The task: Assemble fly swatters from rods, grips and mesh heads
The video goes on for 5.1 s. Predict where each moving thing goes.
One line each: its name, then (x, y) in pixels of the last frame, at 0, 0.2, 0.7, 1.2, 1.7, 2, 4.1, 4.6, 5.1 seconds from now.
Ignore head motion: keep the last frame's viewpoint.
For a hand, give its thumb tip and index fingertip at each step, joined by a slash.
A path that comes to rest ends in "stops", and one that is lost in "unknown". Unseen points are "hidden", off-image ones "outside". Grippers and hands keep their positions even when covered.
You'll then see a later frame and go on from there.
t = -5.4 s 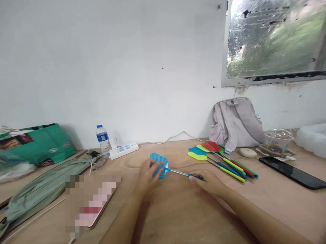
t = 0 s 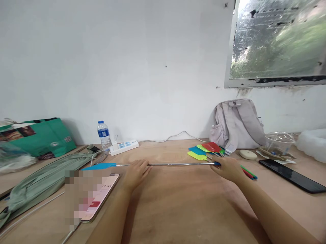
blue telescopic fly swatter: (162, 165) (175, 169) (172, 172) (167, 168) (166, 167) (165, 166) (173, 159) (182, 166) (189, 165)
left hand: (151, 166)/(149, 168) (164, 169)/(164, 167) (175, 175)/(179, 172) (155, 167)/(163, 168) (153, 167)/(159, 167) (151, 167)/(157, 167) (86, 165)/(87, 160) unknown
right hand: (212, 164)/(209, 163) (194, 172)/(194, 174) (184, 176)/(181, 174) (189, 172)/(188, 172) (193, 172)/(190, 171) (197, 171)/(193, 170) (243, 158)/(243, 156) (277, 156)/(276, 167) (274, 160)/(274, 169)

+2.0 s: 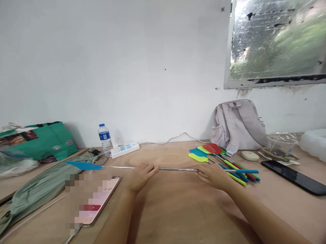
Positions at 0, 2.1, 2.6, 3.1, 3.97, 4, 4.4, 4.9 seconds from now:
blue telescopic fly swatter: (166, 169) (173, 162) (183, 168) (190, 167) (177, 172) (177, 172) (173, 175) (165, 177)
left hand: (152, 170)/(158, 170) (87, 169)/(88, 164) unknown
right hand: (198, 174)/(194, 172) (245, 160)/(245, 158) (280, 157)/(279, 169) (277, 162)/(277, 171) (218, 165)/(221, 176) (215, 166)/(219, 177) (203, 177)/(207, 187) (191, 172)/(192, 177)

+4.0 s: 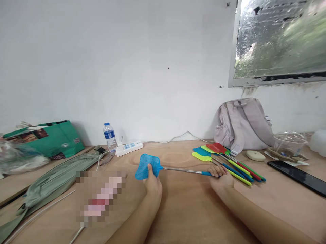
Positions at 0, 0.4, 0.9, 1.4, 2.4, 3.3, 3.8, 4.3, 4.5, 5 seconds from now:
blue telescopic fly swatter: (181, 170) (177, 173) (169, 175) (170, 173) hidden (220, 158) stops
left hand: (152, 166)/(149, 164) (158, 166)/(155, 163) (154, 169)/(152, 167) (156, 161)/(156, 161) (155, 165)/(155, 168) (177, 188)/(175, 191) stops
right hand: (219, 165)/(222, 176) (206, 175)/(211, 185) (195, 170)/(195, 175) (188, 187)/(182, 186) unknown

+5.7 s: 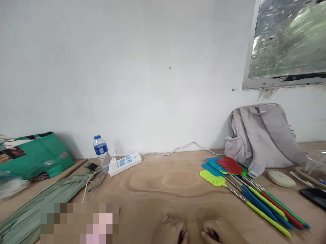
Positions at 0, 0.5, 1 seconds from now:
right hand: (204, 234)/(214, 242) (241, 191)/(238, 188) (255, 189)/(257, 191)

